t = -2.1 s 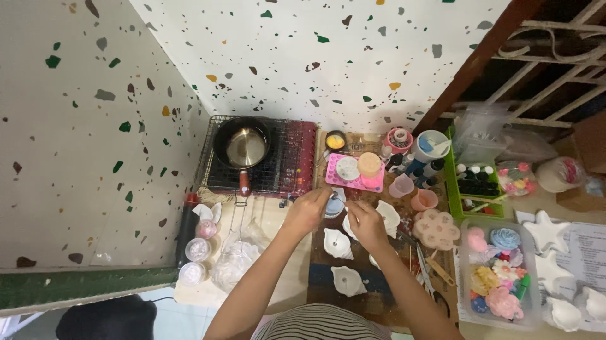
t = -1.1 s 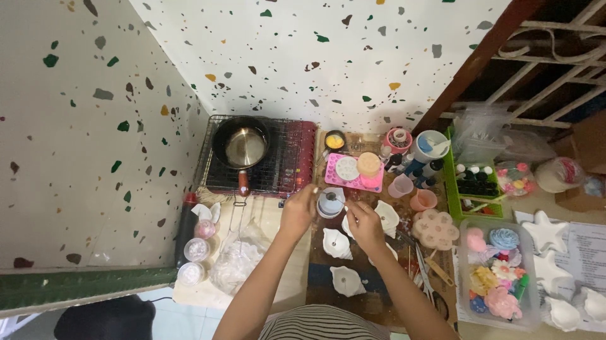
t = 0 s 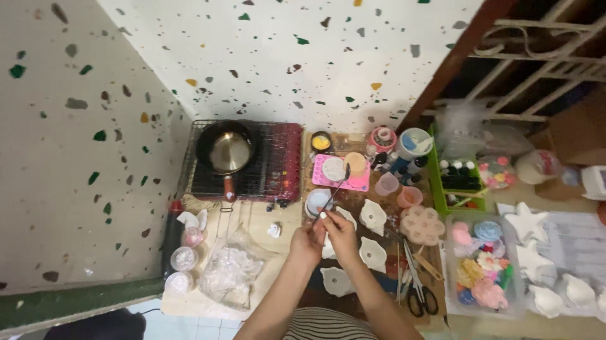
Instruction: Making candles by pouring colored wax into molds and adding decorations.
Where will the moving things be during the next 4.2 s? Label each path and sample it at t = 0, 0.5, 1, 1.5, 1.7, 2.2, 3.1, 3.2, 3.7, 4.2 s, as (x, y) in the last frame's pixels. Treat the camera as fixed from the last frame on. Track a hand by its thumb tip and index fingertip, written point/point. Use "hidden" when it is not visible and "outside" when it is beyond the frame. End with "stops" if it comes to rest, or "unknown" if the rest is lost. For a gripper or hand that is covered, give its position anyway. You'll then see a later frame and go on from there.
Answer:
long metal spoon: (335, 192) (408, 222) (397, 230) (393, 234) stops
small metal stirring spoon: (322, 209) (322, 209) (322, 209) (328, 199) (331, 198) (326, 197) hidden hidden hidden (320, 198)
left hand: (308, 222)/(314, 216) (351, 247)/(359, 248) (283, 271)/(290, 269) (278, 277)/(283, 270) (265, 287)/(269, 281) (257, 300)/(263, 294) (254, 298)/(260, 293) (253, 297)/(261, 292) (257, 295)/(264, 289) (273, 275)/(277, 267)
right hand: (325, 217)/(319, 211) (400, 234)/(402, 233) (390, 238)/(396, 240) (330, 200)/(331, 194) (336, 193)/(341, 191) (325, 195)/(327, 195) (319, 199)/(323, 199) stops

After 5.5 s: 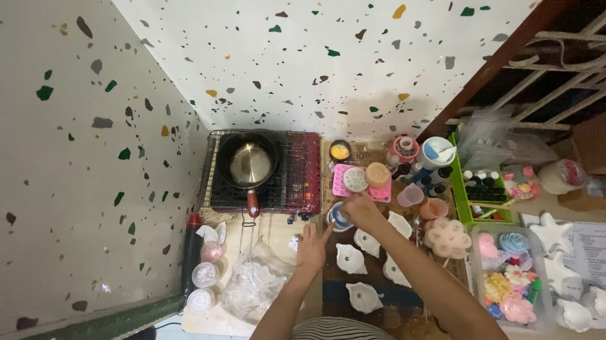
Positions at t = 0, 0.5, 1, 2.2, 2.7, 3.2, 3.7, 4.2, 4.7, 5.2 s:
long metal spoon: (421, 250) (421, 250) (421, 250) (421, 250) (421, 250) (420, 239) (396, 224) (348, 222) (343, 217) (343, 216)
small metal stirring spoon: (344, 212) (347, 211) (364, 210) (425, 216) (433, 219) hidden hidden hidden hidden hidden
right hand: (347, 217)/(352, 217) (349, 216)/(354, 216) (381, 214)/(381, 210) (430, 227)/(426, 230) (432, 225)/(432, 227) (416, 259)/(424, 261) (412, 237)/(416, 234) (344, 222)/(341, 218) (344, 217)/(343, 214) (343, 216)/(342, 213)

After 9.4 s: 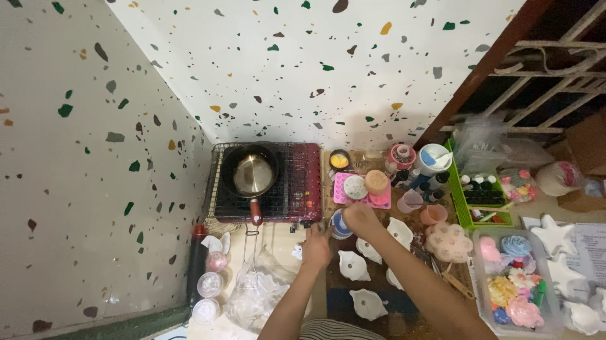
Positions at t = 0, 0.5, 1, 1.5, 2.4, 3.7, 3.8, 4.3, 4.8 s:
long metal spoon: (345, 218) (345, 219) (345, 219) (349, 219) (357, 217) (372, 225) (372, 226) (366, 227) (359, 222)
left hand: (329, 246)/(332, 226) (329, 248)/(332, 227) (327, 252)/(329, 224) (328, 253)/(333, 226) (329, 253)/(333, 227) (330, 256)/(329, 225) (330, 257)/(328, 226) (326, 257)/(330, 227) (315, 265)/(315, 236)
right hand: (345, 218)/(346, 216) (343, 220)/(346, 219) (344, 220)/(346, 218) (342, 221)/(343, 220) (357, 218)/(360, 221) (397, 232)/(391, 230) (397, 233)/(391, 230) (374, 225)/(373, 224) (358, 224)/(357, 220)

